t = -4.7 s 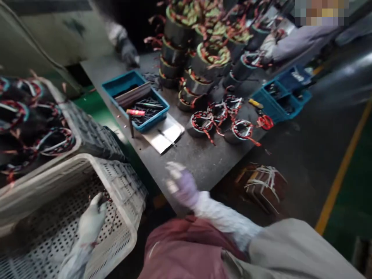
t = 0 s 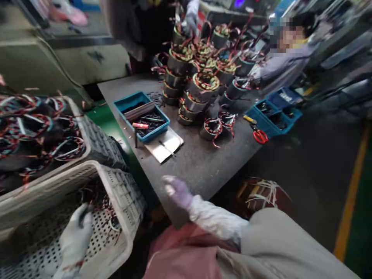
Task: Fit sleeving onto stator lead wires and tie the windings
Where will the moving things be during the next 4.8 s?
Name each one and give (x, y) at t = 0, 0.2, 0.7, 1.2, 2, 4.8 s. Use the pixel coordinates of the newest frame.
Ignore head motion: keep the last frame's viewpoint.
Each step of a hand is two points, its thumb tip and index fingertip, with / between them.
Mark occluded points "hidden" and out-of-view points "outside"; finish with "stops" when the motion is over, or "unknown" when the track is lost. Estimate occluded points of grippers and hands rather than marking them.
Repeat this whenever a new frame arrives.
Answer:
steel stator with copper windings: (211, 129) (211, 129) (209, 150) (206, 177) (155, 261) hidden
steel stator with copper windings: (227, 123) (227, 123) (230, 134) (235, 147) (181, 216) hidden
left hand: (94, 209)/(92, 204) (179, 172)/(179, 162) unknown
right hand: (169, 185)/(164, 178) (246, 138)/(241, 132) unknown

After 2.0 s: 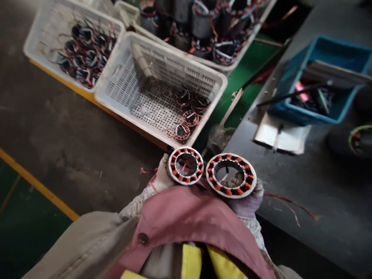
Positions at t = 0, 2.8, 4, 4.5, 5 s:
right hand: (257, 175)/(236, 165) (240, 225)/(233, 220) outside/(371, 248) outside outside

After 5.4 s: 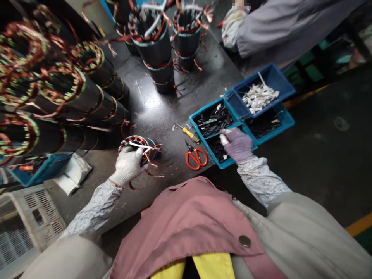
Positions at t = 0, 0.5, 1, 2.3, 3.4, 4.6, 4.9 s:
wound stator with white sleeved leads: (137, 152) (139, 156) (142, 156) (141, 156) (143, 155) (139, 158) (142, 161)
short black sleeve: hidden hidden (181, 148) (166, 149) (163, 148) (159, 153) (159, 153)
left hand: (147, 162)/(143, 150) (149, 164)/(147, 153) (155, 165)/(149, 151) (154, 165)/(149, 152) (154, 166)/(150, 153) (152, 165)/(144, 156) (152, 170)/(146, 161)
right hand: (221, 135)/(219, 131) (213, 131)/(214, 130) (176, 153)/(179, 149) (160, 153)/(165, 150) (163, 152)/(163, 148) (209, 132)/(204, 130) (210, 127)/(212, 124)

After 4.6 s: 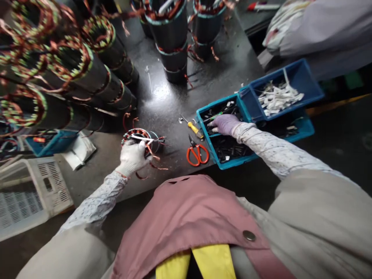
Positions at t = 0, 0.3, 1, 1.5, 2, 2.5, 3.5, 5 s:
wound stator with white sleeved leads: (139, 145) (143, 147) (146, 151) (147, 153) (143, 156) (145, 150) (147, 144) (94, 171)
short black sleeve: hidden (214, 122) (164, 148) (165, 151) (162, 156) (162, 142) hidden hidden
left hand: (151, 154)/(145, 144) (151, 159)/(146, 150) (152, 160)/(149, 151) (153, 161)/(150, 153) (150, 164)/(148, 155) (143, 156)/(140, 144) (137, 141)/(136, 144) (141, 187)/(144, 187)
right hand: (215, 129)/(210, 127) (217, 124)/(220, 122) (164, 143)/(163, 143) (167, 144)/(166, 148) (163, 147)/(161, 148) (170, 136)/(166, 132) (146, 161)/(145, 146) (150, 160)/(148, 144)

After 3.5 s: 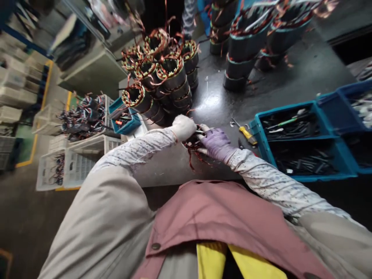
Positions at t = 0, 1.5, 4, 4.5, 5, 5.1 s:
wound stator with white sleeved leads: (196, 139) (151, 149) stops
wound stator with sleeved leads: hidden hidden (193, 147) (188, 152) (168, 144) (168, 141)
stack of wound stators with white sleeves: (244, 50) (244, 50) (244, 50) (244, 50) (244, 50) (249, 42)
left hand: (194, 131)/(192, 134) (201, 165)/(200, 168) (195, 153)/(195, 153) (193, 159)/(195, 155) (177, 151)/(178, 152) (181, 135)/(183, 138)
right hand: (198, 150)/(199, 138) (206, 147)/(205, 135) (199, 153)/(198, 144) (186, 139)/(185, 143) (240, 84)/(243, 84) (240, 82)/(239, 88)

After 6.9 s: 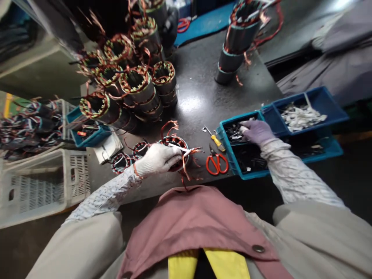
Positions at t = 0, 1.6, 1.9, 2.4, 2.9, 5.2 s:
stack of wound stators with white sleeves: (174, 153) (172, 152) (170, 156) (176, 152) (176, 153) (165, 155)
short black sleeve: hidden hidden hidden (210, 150) (199, 152) (192, 152)

